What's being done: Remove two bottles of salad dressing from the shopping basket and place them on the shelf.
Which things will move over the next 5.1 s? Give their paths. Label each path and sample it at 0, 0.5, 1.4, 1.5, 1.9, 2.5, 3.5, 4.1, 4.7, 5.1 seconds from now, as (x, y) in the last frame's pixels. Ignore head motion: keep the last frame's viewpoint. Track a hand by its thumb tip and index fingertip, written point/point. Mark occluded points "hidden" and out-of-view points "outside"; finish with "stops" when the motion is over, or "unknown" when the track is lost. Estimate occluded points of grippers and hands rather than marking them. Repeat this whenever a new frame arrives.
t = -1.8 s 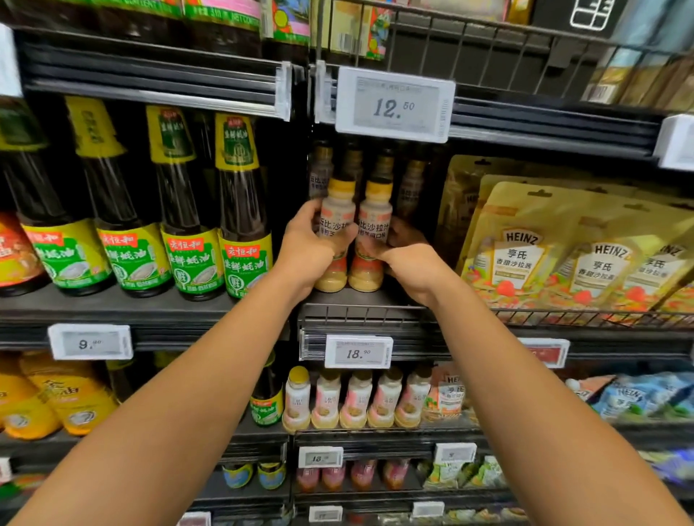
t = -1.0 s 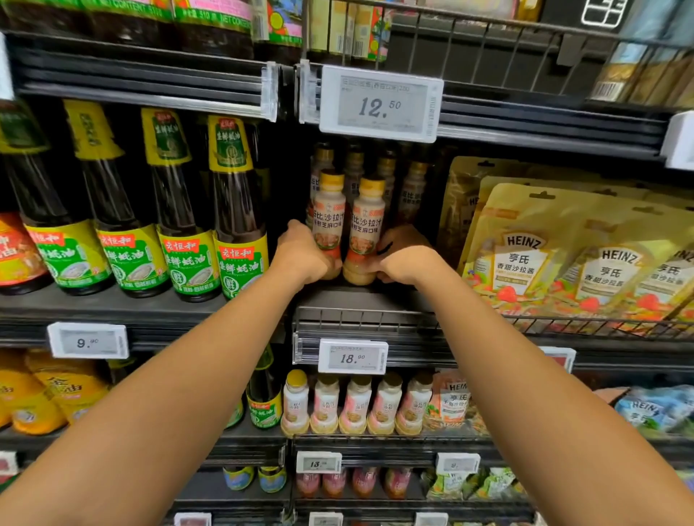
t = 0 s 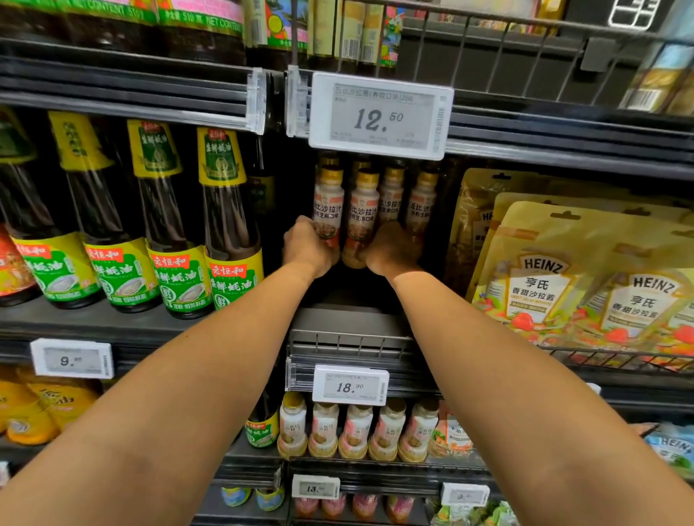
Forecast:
yellow-capped sesame dressing bottle: (327, 214) (328, 212) (332, 229) (332, 229) hidden hidden hidden hidden hidden hidden
yellow-capped sesame dressing bottle: (362, 219) (362, 217) (367, 233) (367, 233) hidden hidden hidden hidden hidden hidden
left hand: (340, 244)/(317, 229) (339, 242)/(310, 232) (478, 325)/(471, 303) (536, 368)/(530, 353) outside outside outside outside outside outside
right hand: (355, 240)/(366, 236) (356, 244)/(365, 234) (475, 325)/(467, 325) (535, 377)/(530, 382) outside unknown

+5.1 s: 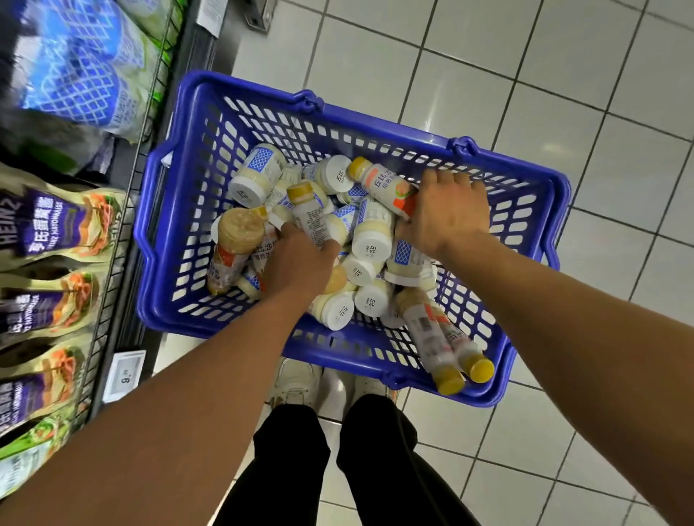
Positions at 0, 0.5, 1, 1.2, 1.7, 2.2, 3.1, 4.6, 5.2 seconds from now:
yellow-capped sesame dressing bottle: (314, 226) (342, 249) (370, 240) (386, 215) hidden hidden hidden hidden hidden
yellow-capped sesame dressing bottle: (390, 190) (422, 230) (480, 239) hidden hidden hidden hidden hidden hidden
left hand: (328, 241)/(296, 235) (344, 250)/(355, 251) (401, 284)/(390, 240) (414, 267)/(444, 226) unknown
right hand: (397, 222)/(427, 182) (390, 275)/(416, 257) (453, 283)/(436, 266) (545, 429)/(524, 286) unknown

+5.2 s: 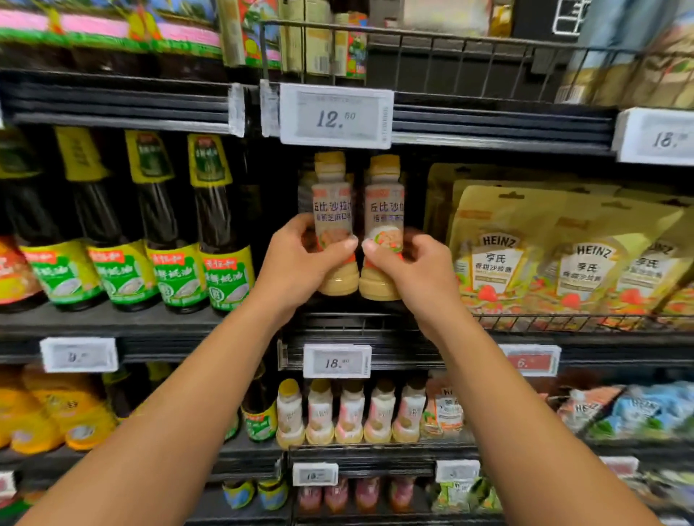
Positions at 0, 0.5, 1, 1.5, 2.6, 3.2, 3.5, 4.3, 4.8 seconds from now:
yellow-capped sesame dressing bottle: (334, 223) (343, 239) (344, 243) (355, 233) (371, 218) stops
yellow-capped sesame dressing bottle: (383, 227) (380, 241) (383, 248) (388, 240) (404, 221) stops
left hand: (354, 240)/(339, 219) (360, 264)/(344, 227) (361, 279)/(336, 239) (357, 269)/(342, 255) (375, 238)/(351, 222) (371, 236)/(360, 231) (373, 237)/(360, 235) (393, 240)/(394, 236) (577, 354)/(585, 361)
right hand: (364, 244)/(374, 237) (359, 263)/(382, 252) (358, 275)/(383, 263) (386, 271)/(404, 255) (397, 244)/(413, 231) (393, 243)/(407, 232) (390, 245)/(407, 230) (395, 254)/(387, 250) (606, 411)/(608, 411)

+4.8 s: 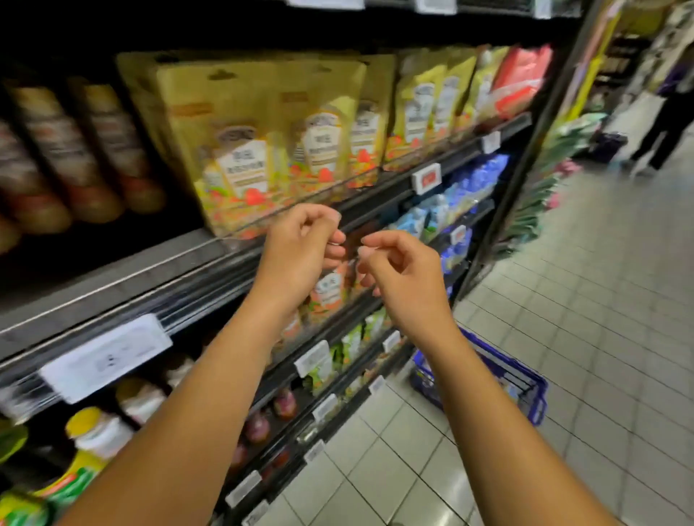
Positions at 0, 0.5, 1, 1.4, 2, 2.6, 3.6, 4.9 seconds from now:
yellow-capped sesame dressing bottle: hidden hidden (435, 358) (435, 358) (435, 358) (435, 358) (441, 351) (508, 275)
yellow-capped sesame dressing bottle: hidden hidden (441, 374) (441, 374) (441, 374) (441, 374) (456, 365) (527, 274)
left hand: (331, 215)/(338, 218) (504, 251)/(508, 254) (546, 257)/(552, 257) (529, 268)/(531, 270) (474, 313)/(477, 314) (439, 355)/(433, 352) (440, 346)/(430, 342) (520, 278)/(516, 277)
right hand: (362, 249)/(362, 248) (555, 282)/(552, 278) (609, 293)/(605, 288) (579, 291)/(577, 289) (539, 337)/(536, 335) (466, 378)/(466, 378) (451, 366)/(452, 369) (525, 278)/(525, 279)

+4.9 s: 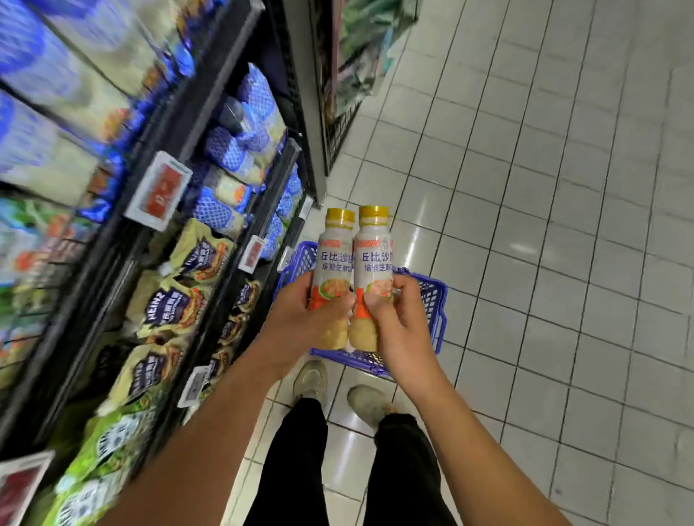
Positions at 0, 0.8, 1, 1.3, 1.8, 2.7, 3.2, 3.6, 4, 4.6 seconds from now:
yellow-capped sesame dressing bottle: (334, 278) outside outside hidden hidden hidden hidden hidden hidden hidden
yellow-capped sesame dressing bottle: (372, 278) outside outside hidden hidden hidden hidden hidden hidden hidden
left hand: (355, 300)/(352, 278) outside outside unknown
right hand: (368, 292)/(372, 281) outside/(79, 511) outside unknown

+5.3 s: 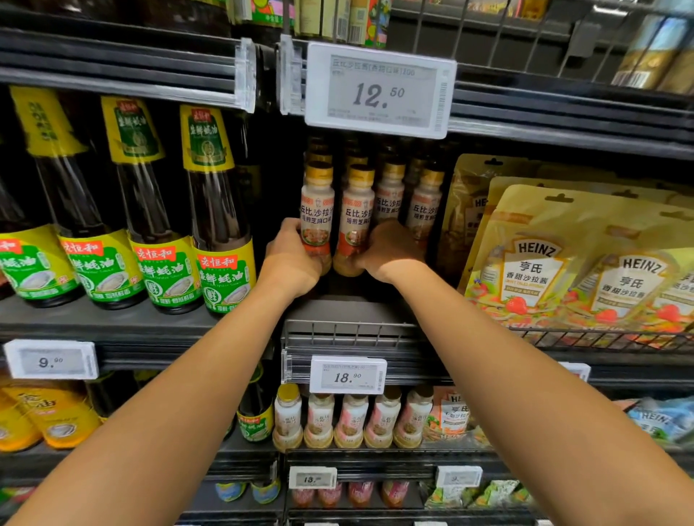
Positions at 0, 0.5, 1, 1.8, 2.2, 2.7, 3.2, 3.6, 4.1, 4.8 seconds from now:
left hand: (330, 253)/(308, 226) (335, 254)/(303, 222) (401, 274)/(405, 256) outside outside outside outside outside outside outside
right hand: (351, 260)/(365, 242) (343, 256)/(363, 239) (420, 278)/(418, 282) outside outside outside outside outside outside outside

